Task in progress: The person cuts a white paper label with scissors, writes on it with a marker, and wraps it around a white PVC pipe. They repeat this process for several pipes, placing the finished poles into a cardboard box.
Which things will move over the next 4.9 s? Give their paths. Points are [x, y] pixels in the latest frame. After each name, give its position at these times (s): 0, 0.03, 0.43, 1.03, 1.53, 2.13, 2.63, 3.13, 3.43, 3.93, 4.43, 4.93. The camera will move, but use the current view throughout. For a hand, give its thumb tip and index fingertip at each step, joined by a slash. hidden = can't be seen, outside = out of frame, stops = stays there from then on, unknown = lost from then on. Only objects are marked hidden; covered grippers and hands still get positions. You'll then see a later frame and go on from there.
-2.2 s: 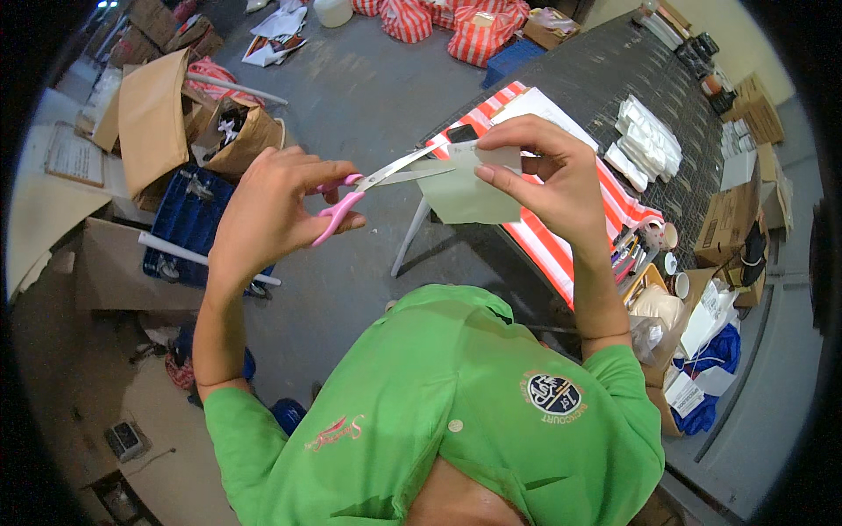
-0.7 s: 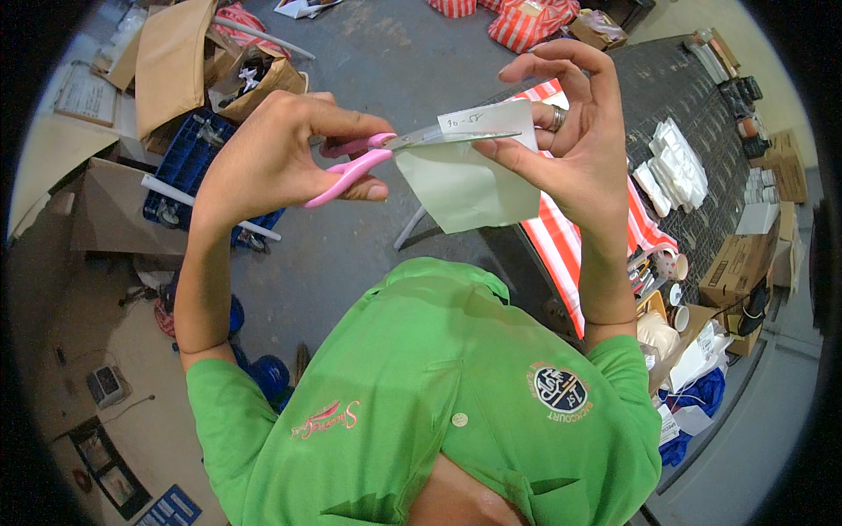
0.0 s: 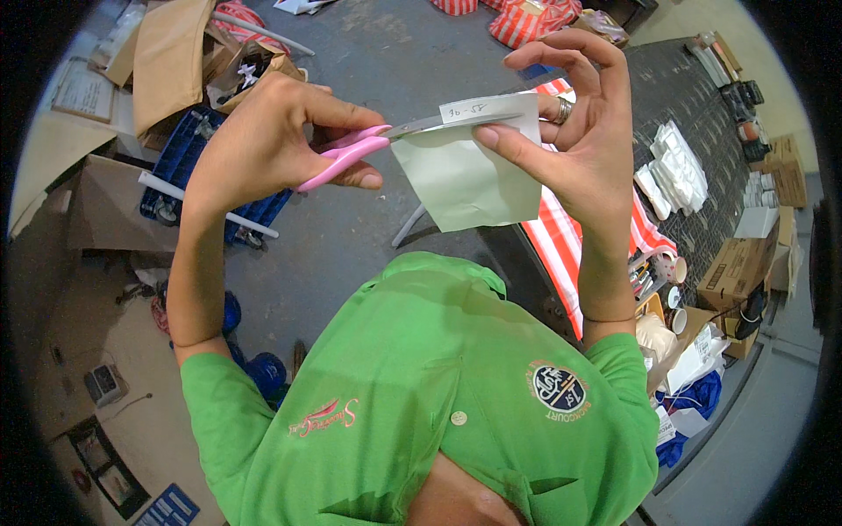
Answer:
pink-handled scissors: [388, 135] [387, 136] [350, 119] [420, 156] [472, 158] [544, 187] [575, 209] [559, 225] [558, 227] [577, 231] stops
white sticker paper sheet: [471, 168] [470, 168] [453, 153] [460, 129] [506, 146] [564, 189] [594, 224] [601, 236] [609, 244] [611, 255] stops
small white handwritten label: [464, 110] [463, 110] [447, 110] [496, 96] [546, 142] [607, 192] [631, 226] hidden hidden hidden [518, 196] [414, 160]
left hand: [374, 184]/[379, 129] [373, 183]/[378, 128] [337, 160]/[337, 102] [416, 196]/[405, 155] [461, 195]/[460, 153] [522, 215]/[529, 181] [551, 231]/[563, 205] [540, 243]/[550, 211] [552, 241]/[552, 208] [565, 250]/[566, 246] [518, 204]/[515, 199] [404, 166]/[404, 162]
right hand: [484, 132]/[546, 30] [481, 130]/[544, 29] [478, 125]/[479, 109] [497, 122]/[497, 108] [545, 152]/[543, 129] [598, 208]/[605, 181] [618, 240]/[632, 214] [620, 263]/[634, 249] [619, 259]/[630, 255] [609, 269]/[616, 264] [523, 210]/[535, 199] [417, 177]/[430, 157]

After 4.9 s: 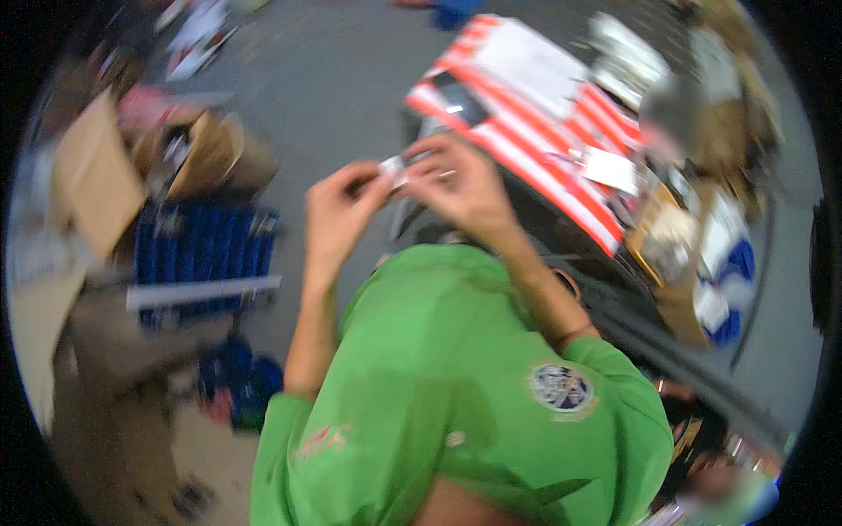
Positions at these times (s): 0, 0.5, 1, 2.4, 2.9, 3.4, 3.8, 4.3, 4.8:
small white handwritten label: [392, 168] [460, 220] [453, 246] [337, 195] [242, 223] [204, 278] [211, 245] [302, 251] [333, 232]
long white rolled tube: [401, 210] [401, 210] [401, 210] [401, 210] [401, 210] [401, 210] [401, 210] [401, 210] [385, 199]
small white label backing scrap: hidden hidden hidden hidden [265, 173] [189, 152] hidden hidden hidden
left hand: [384, 180]/[382, 174] [445, 215]/[444, 211] [448, 252]/[449, 242] [328, 212]/[326, 199] [236, 234]/[243, 227] [199, 285]/[205, 281] [207, 251]/[213, 248] [297, 256]/[301, 254] [329, 236]/[329, 235]
right hand: [405, 186]/[407, 158] [459, 248]/[492, 227] [461, 273]/[496, 244] [343, 207]/[359, 170] [265, 169]/[264, 165] [186, 152]/[187, 146] [240, 161]/[246, 149] [406, 214]/[440, 204] [382, 212]/[385, 209]

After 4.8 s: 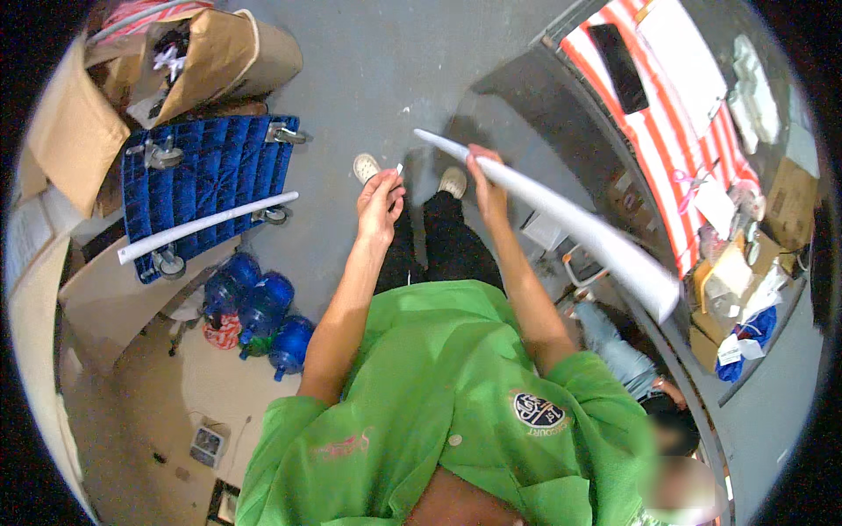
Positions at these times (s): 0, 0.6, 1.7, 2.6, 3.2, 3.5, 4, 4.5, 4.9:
small white handwritten label: [399, 170] [454, 98] hidden [384, 157] hidden hidden hidden hidden hidden
long white rolled tube: [533, 193] [562, 244] [660, 289] [520, 129] [147, 278] [163, 243] [186, 211] [152, 178] [152, 178]
left hand: [394, 175]/[392, 172] [456, 114]/[433, 94] [543, 183]/[576, 146] [436, 183]/[384, 122] [126, 296]/[115, 284] [169, 232]/[165, 232] [181, 205]/[184, 212] [236, 205]/[240, 209] [242, 86]/[253, 80]
right hand: [471, 158]/[473, 152] [529, 193]/[532, 168] [643, 231]/[634, 173] [507, 173]/[439, 90] [205, 269]/[187, 233] [331, 173]/[341, 146] [507, 278]/[507, 279] [479, 70]/[479, 78] [473, 53]/[474, 65]

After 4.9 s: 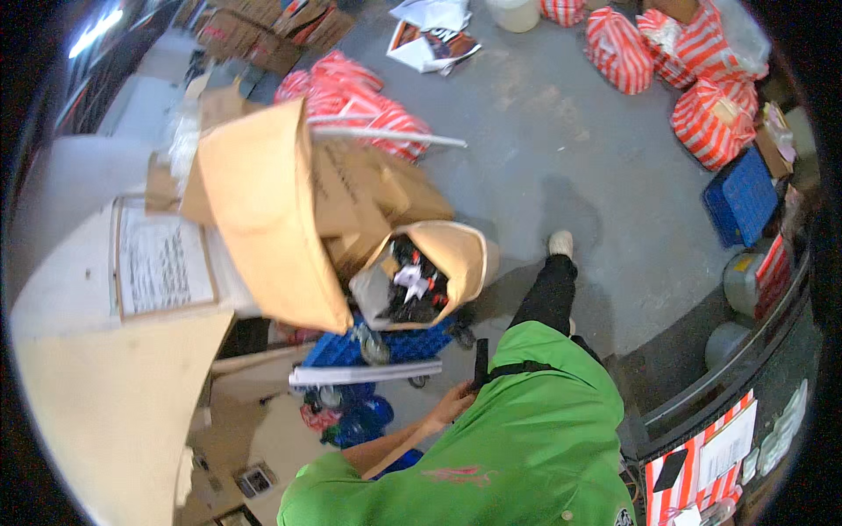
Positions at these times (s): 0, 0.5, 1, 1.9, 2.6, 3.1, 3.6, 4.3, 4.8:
long white rolled tube: [388, 134] [388, 134] [388, 134] [388, 134] [369, 146] [289, 82] [354, 68] [354, 50] [539, 190]
left hand: [482, 403]/[486, 389] [496, 278]/[501, 274] [539, 210]/[549, 214] [398, 149]/[401, 159] [348, 125]/[348, 134] [248, 79]/[250, 88] unknown
right hand: [626, 399]/[623, 404] [612, 181]/[612, 189] [579, 93]/[582, 101] [489, 14]/[495, 17] [365, 59]/[366, 62] [311, 83]/[321, 100] [332, 31]/[363, 37] [362, 4]/[378, 31] [505, 155]/[499, 170]

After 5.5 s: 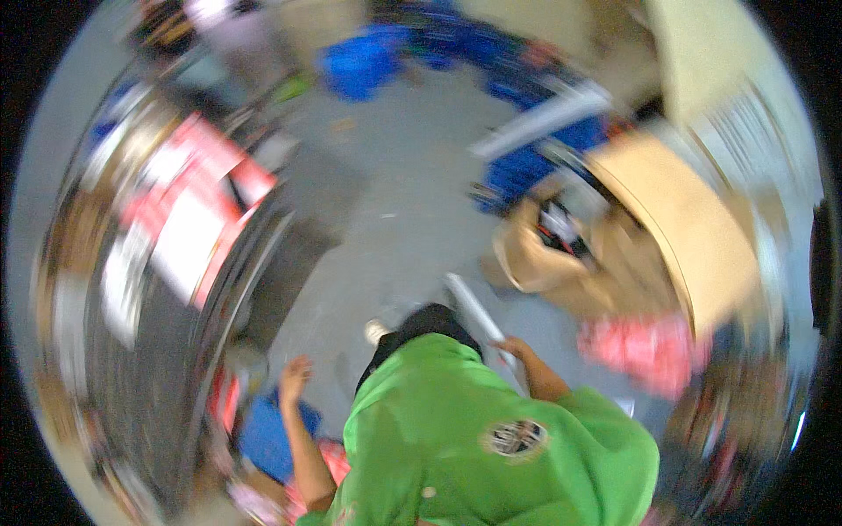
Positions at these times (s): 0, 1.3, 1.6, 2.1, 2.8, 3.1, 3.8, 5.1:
pink-handled scissors: hidden hidden hidden [264, 233] [373, 433] [406, 441] [488, 474] [547, 518]
long white rolled tube: [487, 326] [347, 413] [354, 417] [372, 425] [440, 489] [465, 484] [516, 480] [576, 524]
left hand: [306, 364]/[309, 359] [200, 167]/[191, 165] [197, 157]/[190, 145] [268, 187]/[292, 192] [394, 436]/[391, 446] [407, 438]/[409, 437] [483, 471]/[505, 474] [535, 525]/[550, 516]
right hand: [491, 345]/[498, 345] [329, 412]/[323, 422] [338, 412]/[328, 423] [343, 429]/[343, 435] [405, 488]/[405, 490] [436, 489]/[433, 489] [488, 495]/[480, 496] outside

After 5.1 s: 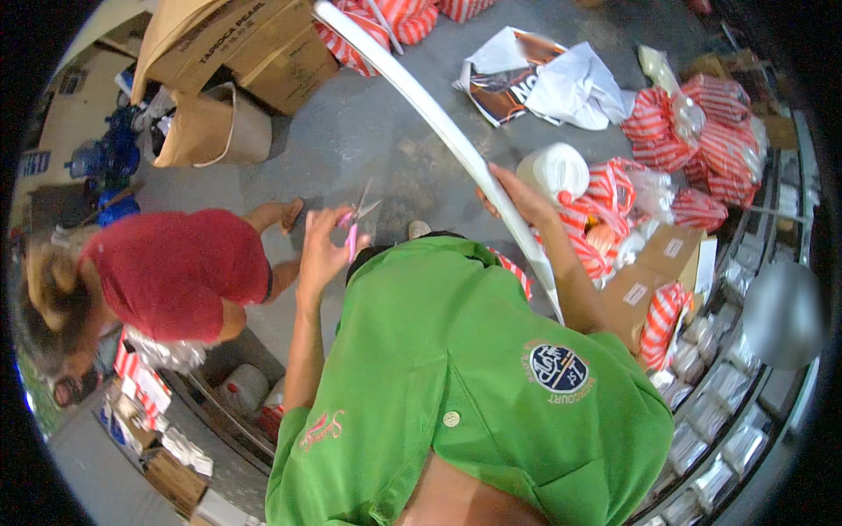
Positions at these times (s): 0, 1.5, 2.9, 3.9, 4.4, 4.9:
pink-handled scissors: [355, 218] [341, 183] [400, 219] [474, 182] [480, 201] [343, 46]
long white rolled tube: [474, 164] [397, 178] [418, 218] [482, 176] [457, 103] [631, 34]
left hand: [366, 240]/[353, 213] [284, 191]/[327, 159] [372, 223]/[392, 203] [448, 158]/[476, 158] [455, 189]/[461, 182] [349, 70]/[340, 34]
right hand: [489, 165]/[480, 189] [436, 230]/[433, 151] [442, 233]/[438, 228] [487, 194]/[492, 183] [496, 159]/[504, 150] [611, 58]/[621, 50]

